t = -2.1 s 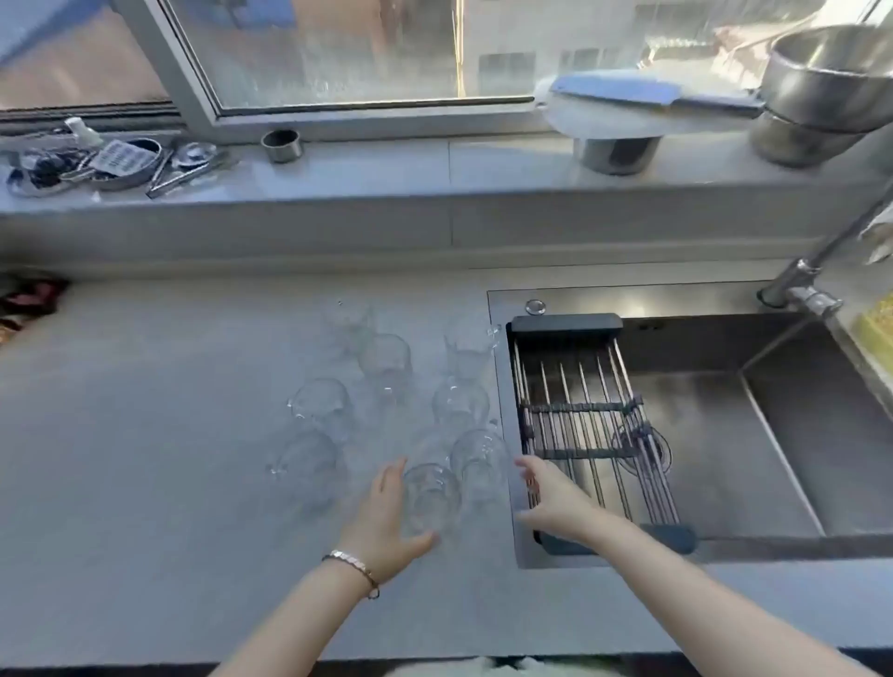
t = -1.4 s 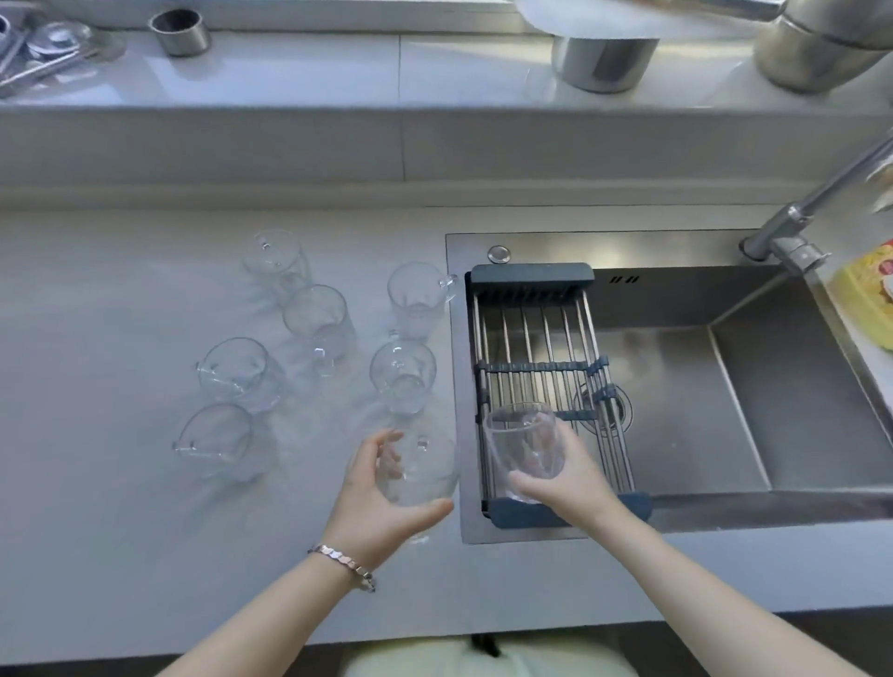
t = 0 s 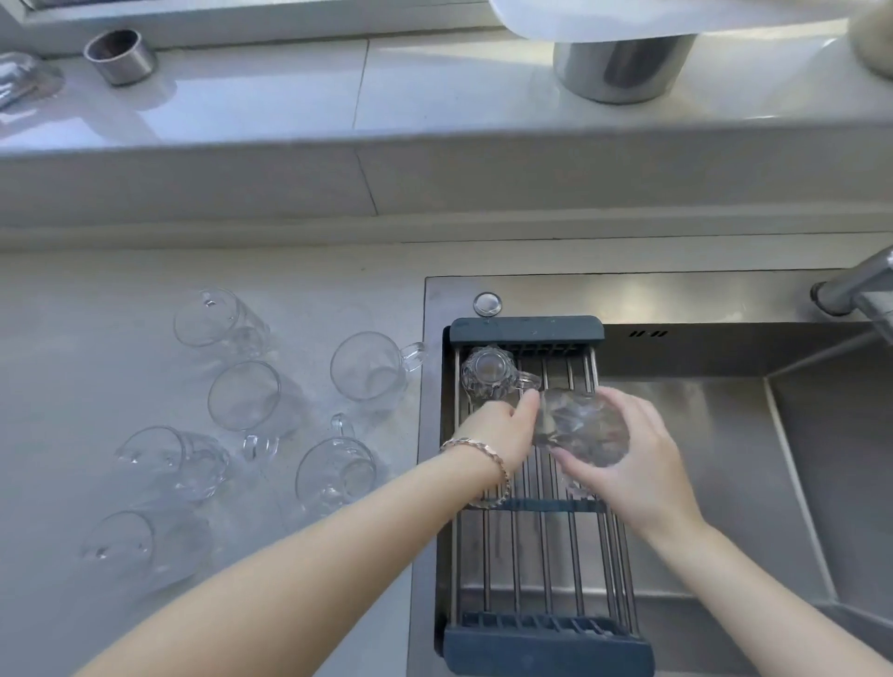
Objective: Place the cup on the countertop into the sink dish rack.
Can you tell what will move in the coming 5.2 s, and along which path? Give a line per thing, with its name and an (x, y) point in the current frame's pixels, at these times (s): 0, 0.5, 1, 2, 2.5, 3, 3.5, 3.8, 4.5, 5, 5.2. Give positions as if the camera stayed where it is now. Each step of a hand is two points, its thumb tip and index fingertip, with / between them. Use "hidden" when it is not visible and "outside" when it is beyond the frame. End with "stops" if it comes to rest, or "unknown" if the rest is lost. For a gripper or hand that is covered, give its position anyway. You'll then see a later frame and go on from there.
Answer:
clear glass mug: (580, 426) (544, 364) (546, 371) stops
clear glass mug: (371, 370) (371, 370) (371, 370) (496, 467) (481, 438) (480, 447) (491, 436) stops
clear glass mug: (338, 477) (338, 477) (338, 477) (344, 501) (362, 512) (505, 527) (581, 460) (581, 431) (567, 430) stops
left hand: (530, 391)/(518, 420) (485, 390)/(508, 341) (448, 441)/(457, 415) (368, 552)/(338, 477) (386, 572)/(353, 486) (519, 507)/(502, 521) (499, 465)/(510, 406) (470, 454)/(509, 410) (390, 474)/(408, 436) (202, 481)/(153, 408) (198, 481)/(168, 415)
right hand: (556, 451)/(586, 386) (522, 381)/(550, 327) (535, 426)/(529, 390) (485, 484)/(525, 437) (481, 410)/(507, 420) (490, 598)/(495, 495) (555, 471)/(596, 428) (550, 430)/(602, 429) (507, 501)/(504, 467) (271, 442)/(312, 355) (253, 448)/(284, 379)

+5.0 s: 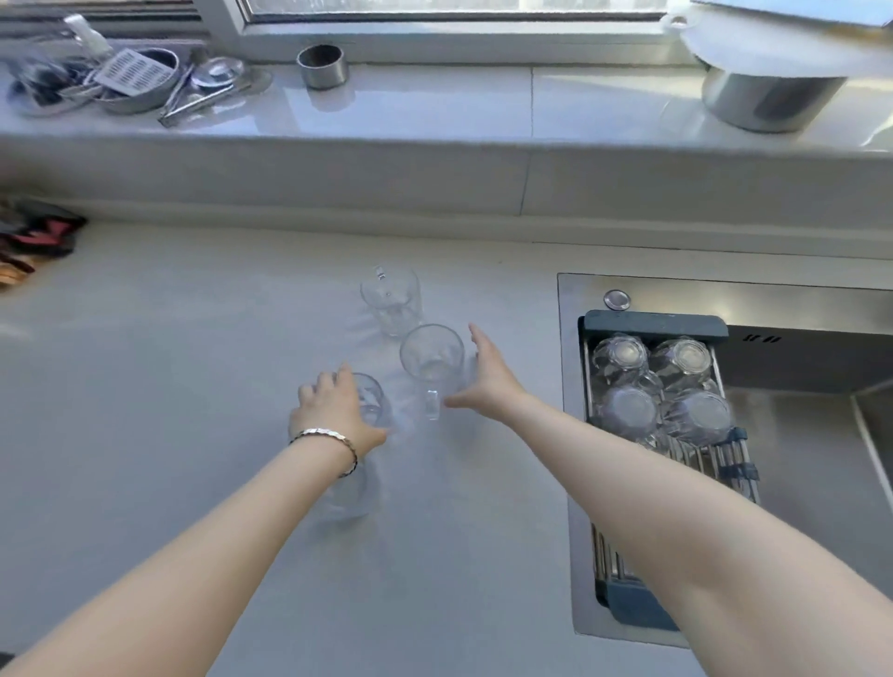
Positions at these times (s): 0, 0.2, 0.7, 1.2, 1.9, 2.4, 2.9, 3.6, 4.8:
clear glass mug: (434, 360) (437, 365) (688, 513) (654, 477) (638, 474) (640, 473) (642, 473) hidden (632, 471)
clear glass mug: (357, 402) (357, 401) (507, 455) (560, 532) (590, 527) (732, 512) (720, 486) (698, 472) (698, 472)
clear glass mug: (392, 300) (392, 300) (392, 300) (392, 300) (392, 300) (392, 300) (392, 300) (392, 300) (600, 484)
clear glass mug: (342, 489) (342, 489) (342, 489) (342, 489) (342, 489) (342, 489) (342, 489) (342, 489) (439, 432)
left hand: (389, 426)/(342, 360) (386, 425)/(354, 368) (535, 479)/(513, 398) (591, 551)/(566, 461) (622, 552)/(595, 463) (771, 520)/(714, 443) (634, 515)/(656, 457) (459, 470)/(437, 398) (464, 456)/(452, 369)
right hand: (440, 400)/(469, 329) (426, 403)/(447, 347) (673, 536)/(699, 480) (636, 464)/(674, 462) (625, 480)/(642, 492) (722, 577)/(756, 481) (742, 503)/(695, 451) (596, 485)/(565, 458) (581, 480)/(619, 431)

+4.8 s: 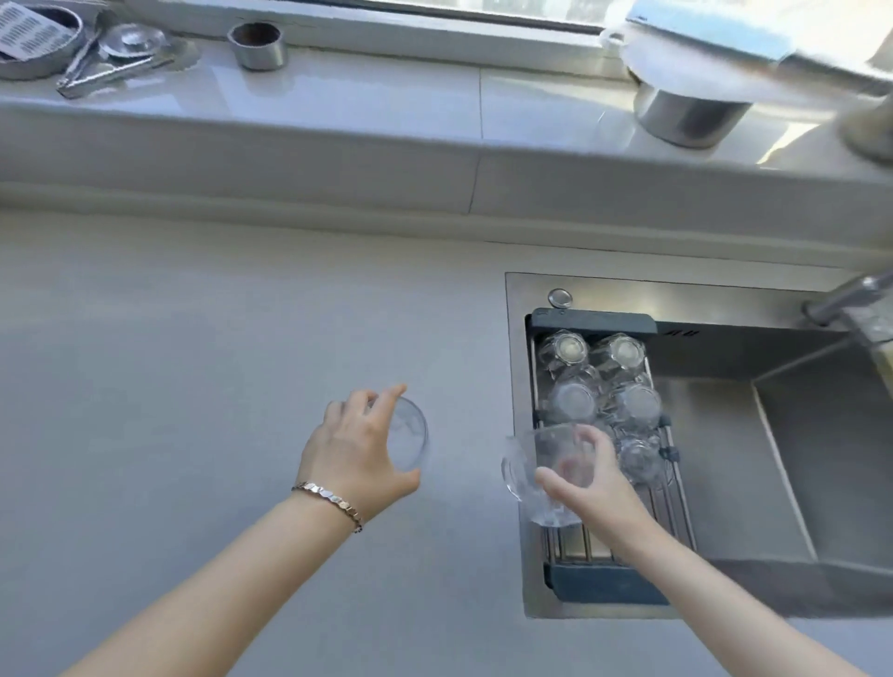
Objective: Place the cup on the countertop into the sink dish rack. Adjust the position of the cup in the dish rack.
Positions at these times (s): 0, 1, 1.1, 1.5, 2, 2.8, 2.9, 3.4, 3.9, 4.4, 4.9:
clear glass mug: (618, 359) (618, 359) (618, 359) (618, 359) (618, 359) (618, 359) (618, 359) (618, 359) (617, 354) (659, 343) (626, 352)
clear glass mug: (550, 475) (600, 528) (599, 527) (604, 529) (646, 547) (604, 531) (603, 530) stops
clear glass mug: (395, 434) (520, 517) (519, 518) (546, 524) (741, 525) (656, 515) stops
left hand: (422, 456)/(407, 370) (553, 545)/(521, 456) (552, 546)/(520, 456) (582, 553)/(530, 468) (672, 480)/(649, 490) (609, 551)/(615, 498) (610, 551)/(617, 498) (624, 452)/(617, 437) (558, 369)/(596, 332) (586, 372)/(569, 333) (578, 368)/(573, 329)
right hand: (534, 472)/(566, 423) (608, 489)/(603, 504) (602, 486)/(599, 508) (603, 541)/(607, 520) (748, 570)/(787, 504) (650, 542)/(639, 481) (650, 546)/(646, 484) (678, 438)/(667, 427) (598, 357)/(629, 336) (658, 372)/(642, 316) (632, 375)/(597, 330)

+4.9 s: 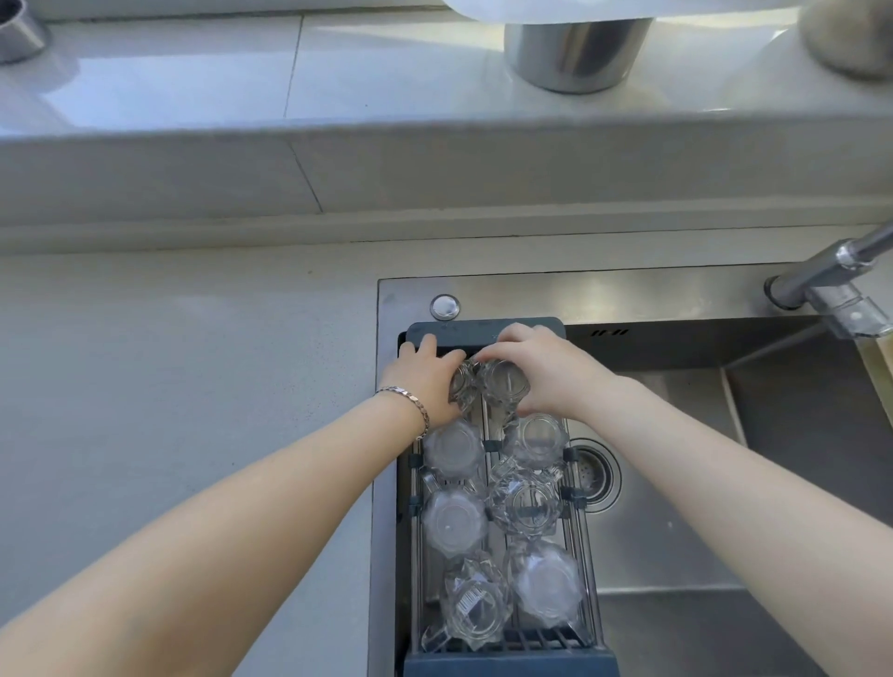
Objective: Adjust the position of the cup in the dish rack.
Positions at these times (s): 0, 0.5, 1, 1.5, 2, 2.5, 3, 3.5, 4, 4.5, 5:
clear glass mug: (536, 438) (536, 438) (536, 438) (531, 434) (602, 445) (532, 436) (529, 446) (526, 451) (537, 427) (531, 424) (533, 441)
left hand: (459, 398)/(459, 346) (460, 396)/(460, 344) (462, 397)/(451, 346) (429, 470)/(492, 432) (462, 468)/(446, 420) (479, 452)/(436, 410) (470, 468)/(442, 410) stops
right hand: (515, 408)/(474, 351) (509, 406)/(497, 356) (504, 398)/(529, 352) (500, 457)/(523, 400) (573, 477)/(595, 400) (569, 445)/(497, 433) (562, 452)/(497, 475) (558, 455)/(493, 476) (585, 463)/(521, 442) (513, 451)/(551, 400) (516, 467)/(532, 405)

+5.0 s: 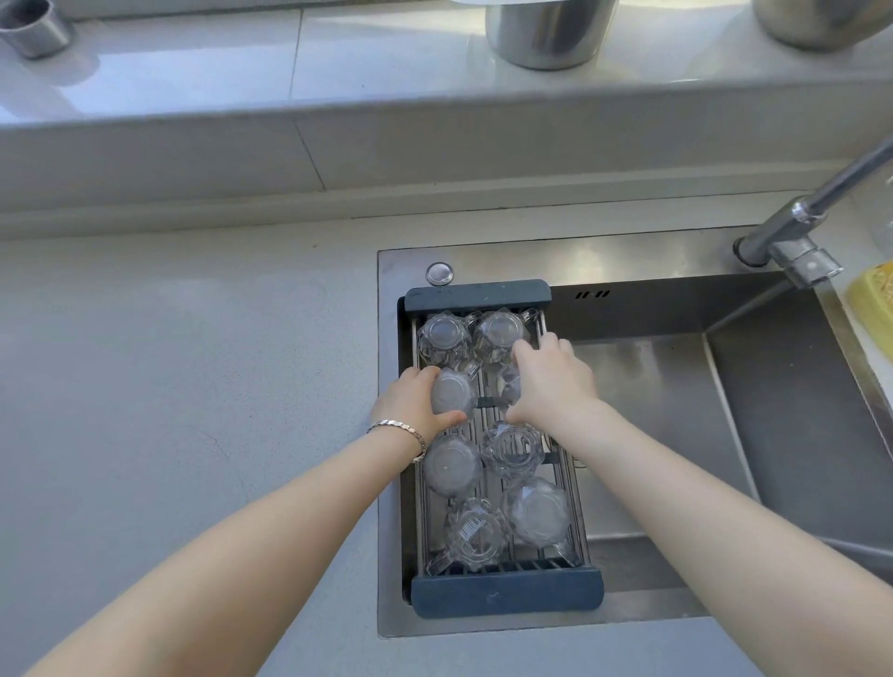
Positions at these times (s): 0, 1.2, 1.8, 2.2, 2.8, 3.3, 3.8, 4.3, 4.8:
clear glass mug: (452, 465) (452, 461) (472, 474) (462, 455) (457, 462) stops
clear glass mug: (512, 448) (512, 445) (547, 446) (525, 447) (512, 448) (516, 450) stops
clear glass mug: (537, 512) (537, 512) (537, 512) (537, 512) (537, 512) (537, 512) (537, 512) (536, 514) (561, 506)
left hand: (465, 412)/(439, 367) (472, 483)/(445, 428) (475, 506)/(490, 430) (442, 471)/(481, 431) (536, 400)/(542, 352) (508, 401)/(548, 360) (497, 393)/(540, 379) (463, 465)/(499, 415) (456, 542)/(520, 510)
right hand: (507, 408)/(520, 355) (486, 461)/(532, 416) (525, 464)/(566, 408) (505, 469)/(538, 409) (495, 470)/(532, 415) (500, 469)/(532, 421) (504, 473)/(532, 416) (504, 536)/(542, 472) (536, 530)/(567, 460)

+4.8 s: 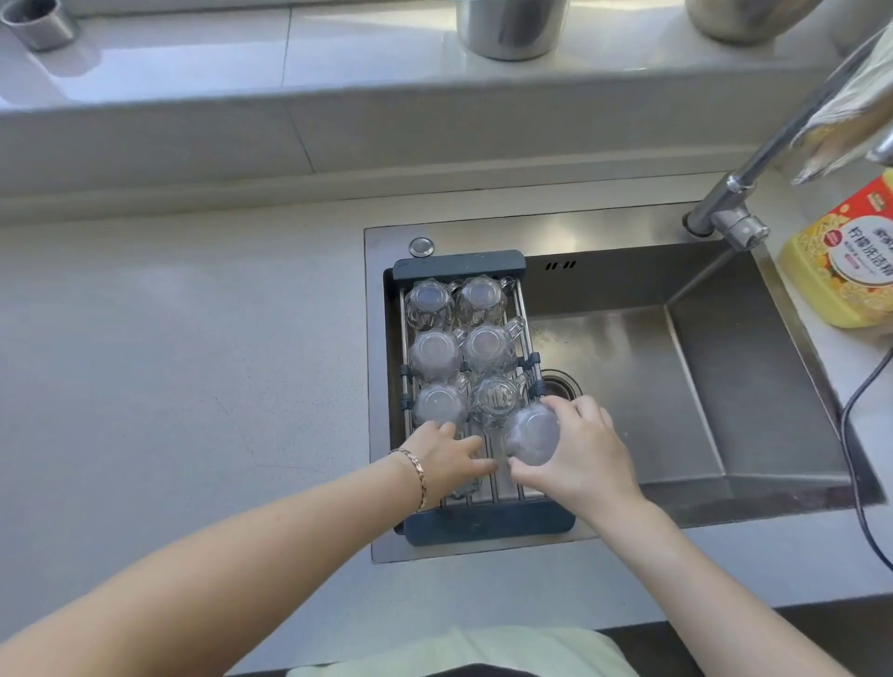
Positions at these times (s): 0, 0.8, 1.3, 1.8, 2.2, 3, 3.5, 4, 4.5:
clear glass mug: (458, 468) (453, 470) (447, 473) (448, 469) (449, 467) (443, 478) (443, 478) (442, 474) (443, 462)
clear glass mug: (532, 434) (558, 469) (510, 476) (507, 470) (502, 473) (501, 470) (501, 470) (501, 466) (501, 461)
left hand: (441, 480)/(499, 451) (480, 472)/(444, 442) (464, 448)/(428, 447) (463, 495)/(446, 449) (472, 484)/(446, 441) (445, 430)/(446, 376) (449, 421)/(444, 365) (452, 496)/(441, 444) (454, 476)/(444, 421)
right hand: (509, 453)/(536, 397) (554, 500)/(550, 428) (533, 488)/(485, 450) (504, 491)/(514, 432) (501, 446)/(521, 418) (479, 344)/(507, 342) (484, 416)/(519, 384) (485, 489)/(514, 430) (485, 487)/(515, 432)

